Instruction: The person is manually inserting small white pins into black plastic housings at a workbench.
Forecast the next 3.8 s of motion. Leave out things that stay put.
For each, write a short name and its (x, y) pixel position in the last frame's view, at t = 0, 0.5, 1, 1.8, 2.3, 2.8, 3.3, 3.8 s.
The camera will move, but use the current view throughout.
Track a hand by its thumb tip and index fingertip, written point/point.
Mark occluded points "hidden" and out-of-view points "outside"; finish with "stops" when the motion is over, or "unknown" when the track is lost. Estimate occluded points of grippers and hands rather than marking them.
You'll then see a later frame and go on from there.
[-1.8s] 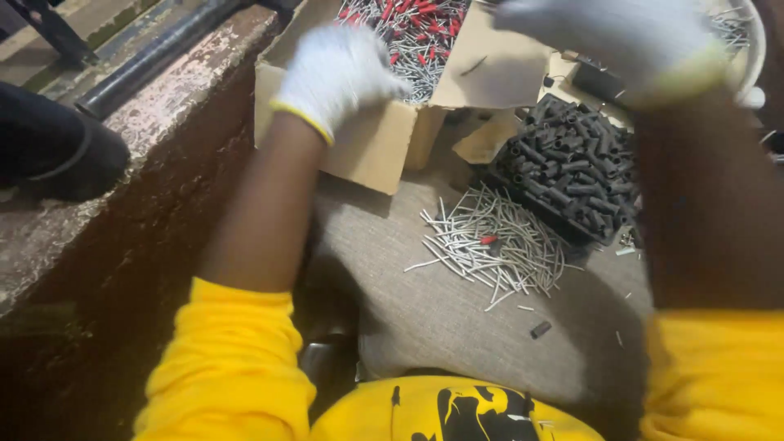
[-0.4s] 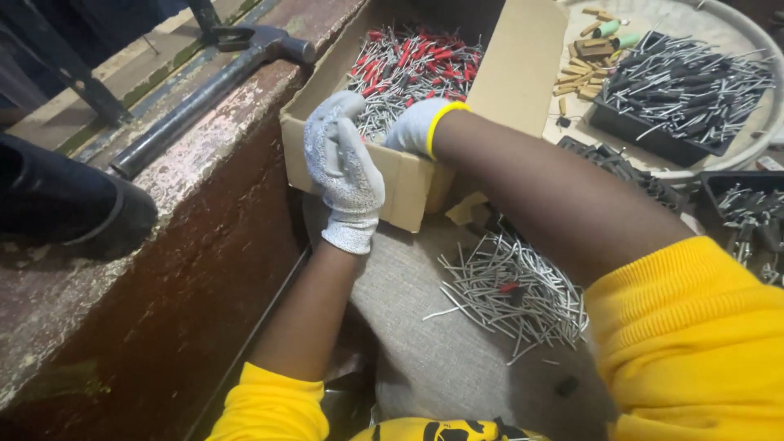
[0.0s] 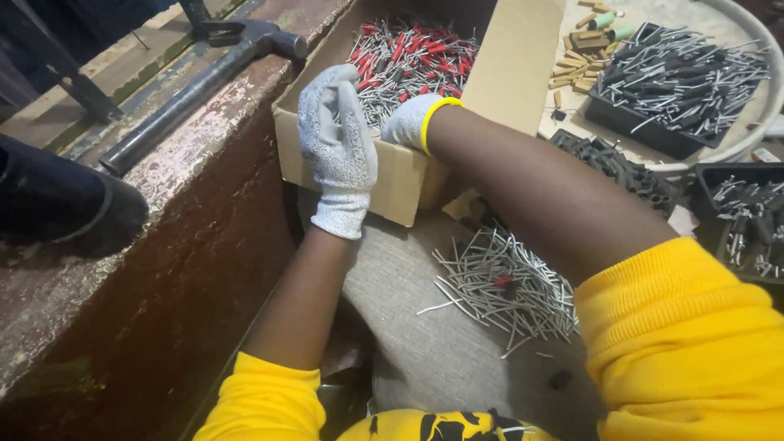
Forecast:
white pin with red sleeve: (501, 281) (501, 281) hidden hidden (511, 270) (512, 238) (543, 139) hidden
left hand: (339, 86)/(349, 74) (316, 78)/(326, 62) (528, 275)/(525, 258) (514, 278)/(495, 262) (522, 276)/(498, 262) (522, 249)/(494, 243) (556, 147)/(534, 140) (428, 94)/(402, 72)
right hand: (393, 151)/(391, 151) (406, 94)/(396, 69) unknown

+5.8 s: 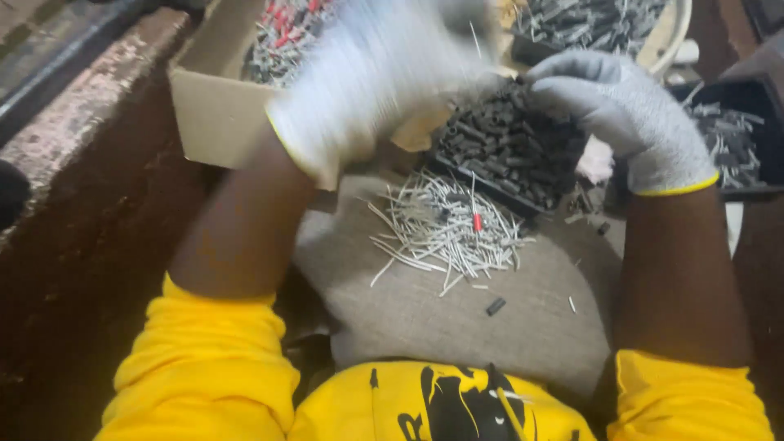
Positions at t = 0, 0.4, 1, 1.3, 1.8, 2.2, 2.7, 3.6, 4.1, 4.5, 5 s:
small bunch of white pins with black sleeves: hidden hidden hidden hidden hidden hidden hidden (556, 117) (542, 119) (528, 121) (516, 120)
left hand: (502, 77)/(480, 93) (508, 220)/(501, 216) (509, 138)/(514, 105) (535, 119)/(525, 96) (499, 87)/(487, 96) (486, 90)/(459, 77) (487, 93)/(471, 73) (503, 138)/(512, 116) (505, 130)/(509, 110) (498, 127)/(506, 101) (498, 125)/(502, 100)
right hand: (535, 92)/(526, 81) (554, 122)/(538, 101) (542, 127)/(537, 112) (545, 101)/(549, 75) (502, 109)/(507, 93) (456, 247)/(437, 225) (465, 221)/(462, 222) (558, 116)/(554, 104) (555, 123)/(550, 114) (515, 131)/(523, 95) (564, 119)/(557, 104)

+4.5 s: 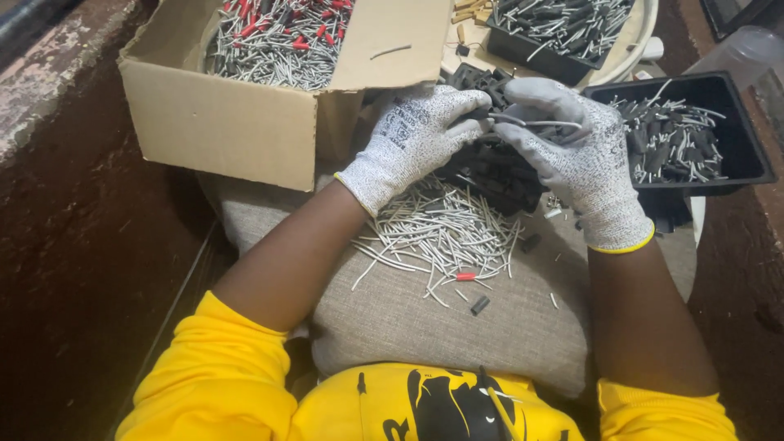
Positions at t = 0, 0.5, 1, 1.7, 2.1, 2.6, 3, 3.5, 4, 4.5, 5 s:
small bunch of white pins with black sleeves: (510, 120) (497, 118) (495, 120) (492, 111) (492, 113) (491, 117) (490, 114) (480, 102) (485, 114) stops
left hand: (479, 125)/(487, 99) (479, 124)/(482, 98) (479, 130)/(486, 104) (480, 125)/(487, 99) (473, 118)/(477, 96) (468, 117)/(478, 84) (469, 117)/(478, 89) (462, 108)/(469, 75) (466, 116)/(472, 87) stops
right hand: (499, 130)/(506, 94) (547, 119)/(540, 103) (507, 122)/(521, 113) (498, 124)/(502, 91) (515, 116)/(522, 96) (509, 126)/(516, 112) (536, 114)/(544, 89) (473, 248)/(475, 242) (489, 241)/(466, 210) (489, 262)/(504, 258) (527, 143)/(535, 137)

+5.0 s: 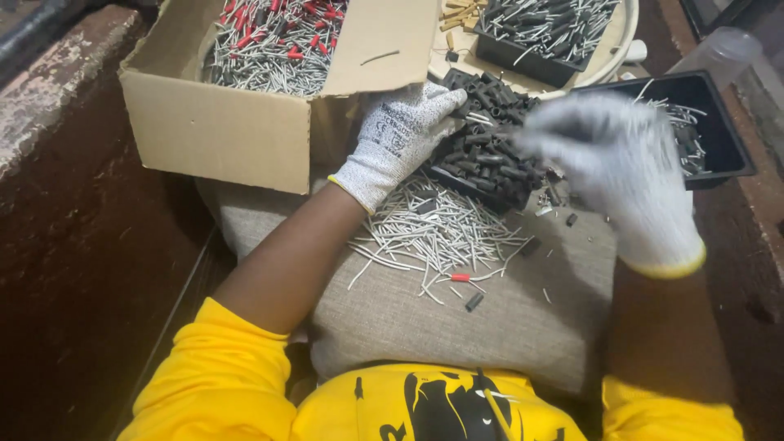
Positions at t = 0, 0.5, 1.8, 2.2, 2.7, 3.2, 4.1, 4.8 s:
small bunch of white pins with black sleeves: (479, 118) (481, 117) (489, 130) (493, 134) (489, 133) (498, 109) (497, 101) (500, 98)
left hand: (455, 121)/(461, 94) (455, 119)/(462, 95) (474, 130)/(477, 114) (478, 135)/(483, 114) (485, 124)/(486, 106) (465, 116)/(481, 77) (465, 99)/(468, 77) (483, 111)/(491, 73)
right hand: (512, 139)/(520, 134) (513, 123)/(508, 110) (507, 150)/(498, 134) (508, 139)/(494, 128) (481, 154)/(491, 116) (514, 129)/(515, 116) (522, 122)/(532, 112) (513, 120)/(518, 106)

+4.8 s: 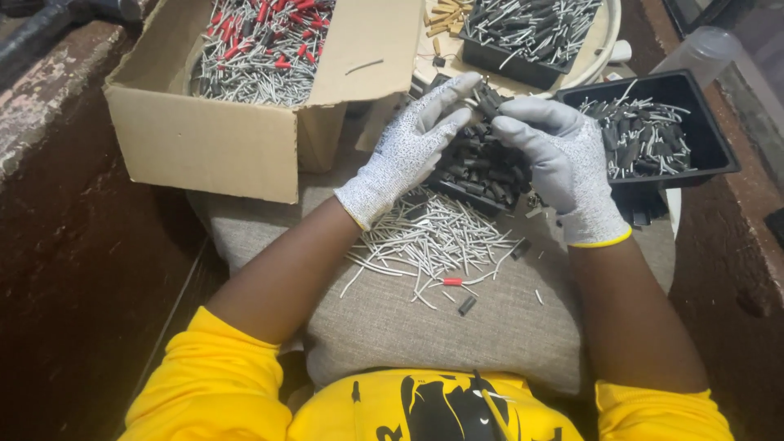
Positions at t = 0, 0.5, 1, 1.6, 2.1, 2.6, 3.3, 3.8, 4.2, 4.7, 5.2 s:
left hand: (470, 115)/(477, 78) (455, 104)/(439, 114) (447, 128)/(448, 98) (393, 222)/(373, 211) (393, 200)/(387, 201) (392, 193)/(388, 186) (405, 205)/(402, 185) (420, 161)/(413, 161) (443, 156)/(431, 157) (468, 161)/(466, 135) (426, 127)/(423, 142)
right hand: (499, 124)/(504, 109) (588, 107)/(595, 92) (709, 127)/(712, 109) (445, 225)/(441, 213) (451, 193)/(435, 170) (424, 212)/(416, 202) (466, 232)/(425, 212) (482, 152)/(476, 125) (481, 139)/(485, 135) (452, 165)/(457, 155) (487, 252)/(474, 226)

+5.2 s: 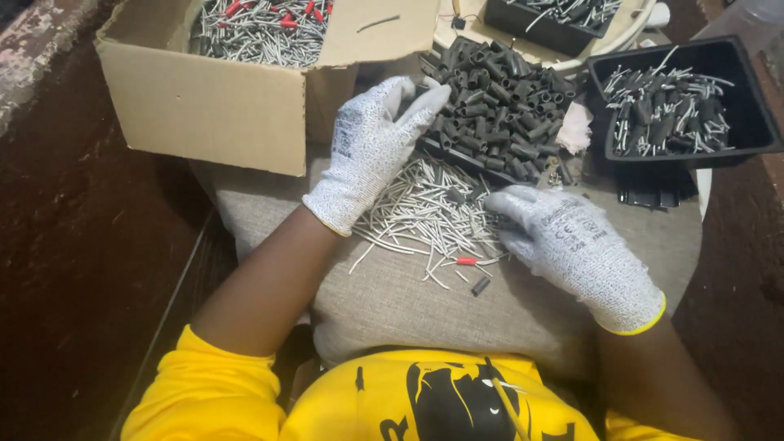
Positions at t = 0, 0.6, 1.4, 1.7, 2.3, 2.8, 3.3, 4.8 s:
small bunch of white pins with black sleeves: hidden hidden (491, 88) (487, 93) (486, 90) (484, 95) (461, 83) (483, 95)
left hand: (444, 96)/(439, 113) (478, 130)/(483, 99) (466, 97)/(483, 70) (472, 107)/(491, 77) (468, 100)/(482, 70) (473, 104)/(480, 74) (454, 93)/(460, 65) (459, 105)/(469, 73)
right hand: (501, 233)/(489, 205) (510, 204)/(509, 206) (507, 96)/(511, 75) (484, 103)/(494, 76) (503, 112)/(521, 77) (503, 100)/(507, 88) (442, 207)/(453, 192) (517, 88)/(529, 72)

